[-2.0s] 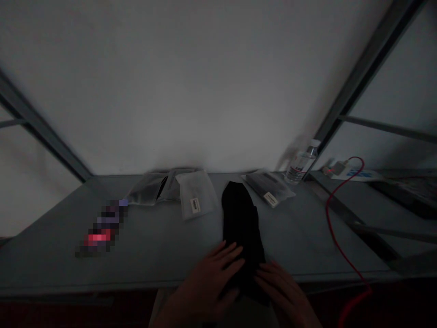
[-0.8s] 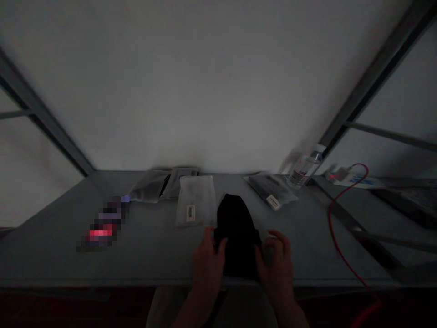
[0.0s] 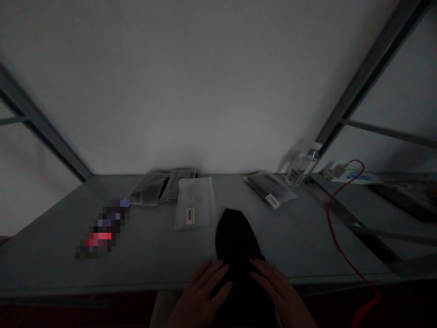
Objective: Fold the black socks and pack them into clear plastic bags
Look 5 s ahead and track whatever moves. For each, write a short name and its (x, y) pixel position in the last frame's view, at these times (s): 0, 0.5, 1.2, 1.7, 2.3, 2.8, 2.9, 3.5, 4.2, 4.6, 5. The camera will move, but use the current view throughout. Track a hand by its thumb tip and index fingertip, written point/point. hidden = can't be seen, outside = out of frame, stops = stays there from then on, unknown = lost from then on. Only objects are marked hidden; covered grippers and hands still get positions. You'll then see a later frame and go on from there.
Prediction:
black socks: (241, 260) (245, 266) (243, 258) (253, 262) (237, 198) (252, 185) (250, 187) (244, 190) (244, 192) (239, 192) (238, 201)
clear plastic bag with barcode: (195, 203) (195, 203) (195, 203) (195, 203) (191, 199) (210, 189) (209, 189) (201, 187) (202, 189) stops
left hand: (223, 303)/(234, 286) (230, 277)/(234, 267) (225, 239)/(223, 241) (235, 244)/(236, 236) (215, 199)/(208, 195) (226, 194)/(227, 199) (227, 194)/(227, 200) (222, 191)/(223, 199) (222, 191)/(222, 201) (226, 194)/(227, 200) (223, 193)/(224, 198)
right hand: (271, 306)/(249, 274) (270, 282)/(259, 268) (253, 240)/(257, 246) (242, 252)/(235, 228) (236, 194)/(237, 188) (252, 183)/(256, 181) (250, 183)/(255, 180) (237, 193)/(243, 186) (239, 193)/(242, 185) (237, 196)/(241, 190) (233, 197)/(233, 193)

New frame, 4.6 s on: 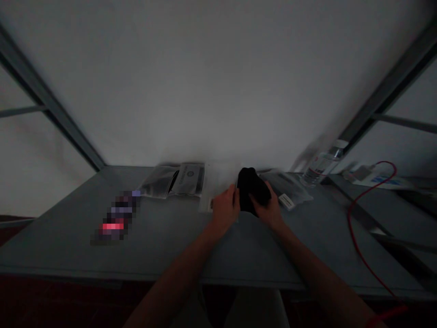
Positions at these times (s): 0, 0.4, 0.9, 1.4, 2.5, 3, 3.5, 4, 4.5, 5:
black socks: (252, 190) (251, 199) (257, 193) (256, 201) hidden (239, 196) (248, 196) (246, 202) (239, 197) (236, 195)
clear plastic bag with barcode: (219, 185) (218, 186) (226, 182) (226, 187) (233, 195) (238, 198) (248, 198) (246, 203) (240, 200) (237, 197)
left hand: (238, 190)/(239, 196) (235, 189)/(235, 194) (246, 196)/(244, 197) (246, 195)/(244, 198) (250, 201)/(248, 202) (259, 207)/(255, 212) (229, 183)/(229, 186) (245, 193)/(240, 188) (242, 200)/(234, 189) (233, 190)/(219, 181)
right hand: (249, 193)/(254, 187) (246, 194)/(245, 190) (251, 190)/(249, 188) (254, 196)/(251, 194) unknown

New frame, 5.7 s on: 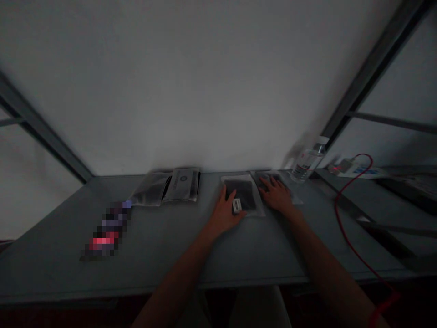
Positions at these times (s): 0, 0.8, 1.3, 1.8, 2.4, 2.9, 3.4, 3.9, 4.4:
black socks: (241, 195) (240, 182) (242, 185) (239, 182) stops
clear plastic bag with barcode: (242, 196) (240, 183) (242, 185) (239, 183) stops
left hand: (245, 213)/(235, 190) (244, 199)/(238, 183) (242, 203)/(241, 189) (242, 201)/(239, 185) (228, 187)/(228, 183) (232, 190)/(233, 190) (234, 193)/(237, 192) stops
right hand: (261, 188)/(262, 178) (251, 185)/(258, 176) (253, 183)/(259, 175) (246, 192)/(242, 186) (236, 193)/(231, 189) (238, 193)/(233, 194) (238, 192)/(236, 195) stops

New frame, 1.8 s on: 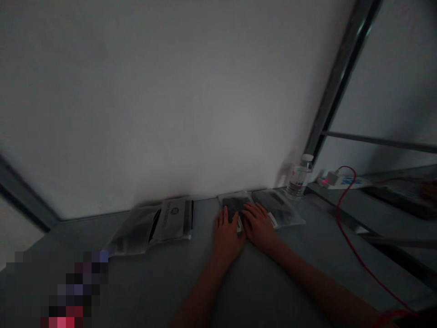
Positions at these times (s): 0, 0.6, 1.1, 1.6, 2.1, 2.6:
left hand: (243, 231)/(237, 212) (226, 216)/(225, 211) (231, 219)/(232, 220) (233, 222)/(237, 221) stops
right hand: (247, 220)/(241, 212) (236, 223)/(230, 219) (238, 223)/(233, 225) (238, 222)/(236, 225) stops

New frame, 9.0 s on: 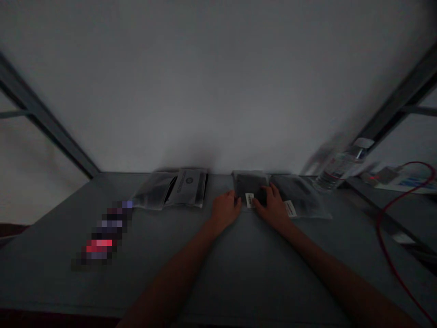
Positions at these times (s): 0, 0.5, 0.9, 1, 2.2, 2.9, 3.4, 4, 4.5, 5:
black socks: (252, 188) (251, 191) (250, 193) (251, 192) (252, 193) (250, 195) (247, 197) (249, 197) (252, 193) (259, 191)
clear plastic bag with barcode: (252, 190) (251, 192) (250, 194) (251, 194) (253, 194) (250, 196) (248, 198) (250, 198) (252, 195) (259, 193)
left hand: (240, 200)/(236, 201) (241, 200)/(235, 202) (240, 203)/(235, 204) (240, 204)/(235, 204) (235, 195)/(233, 198) (233, 194)/(230, 193) (234, 195)/(230, 194) (236, 197)/(232, 195) (218, 188)/(218, 183) (205, 190)/(188, 178)
right hand: (255, 199)/(260, 188) (259, 191)/(268, 187) unknown

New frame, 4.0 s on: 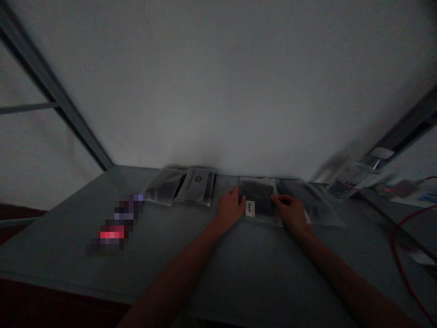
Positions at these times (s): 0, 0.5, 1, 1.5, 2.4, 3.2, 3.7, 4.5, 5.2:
black socks: (258, 199) (261, 194) (268, 193) (269, 196) (276, 189) stops
clear plastic bag with barcode: (258, 200) (261, 196) (268, 195) (269, 198) (277, 193) stops
clear plastic bag with round logo: (197, 185) (197, 185) (199, 182) (201, 183) (245, 201) (247, 212) (233, 198) (199, 187) (199, 187)
black socks: (199, 186) (199, 186) (200, 183) (202, 183) (249, 202) (252, 212) (269, 204) (252, 222) (251, 213)
left hand: (244, 197)/(240, 195) (228, 187)/(227, 182) (214, 188)/(198, 175) (216, 187)/(200, 173) (247, 190)/(236, 182) (238, 186)/(233, 192) (217, 174)/(219, 176) (233, 184)/(232, 181) (248, 197)/(242, 192)
right hand: (272, 195)/(272, 200) (278, 195)/(276, 193) (288, 191)/(287, 185) (292, 196)/(288, 187) (259, 197)/(251, 199) (256, 211)/(251, 207) (263, 200)/(261, 197) (263, 221)/(255, 213) (267, 195)/(260, 199)

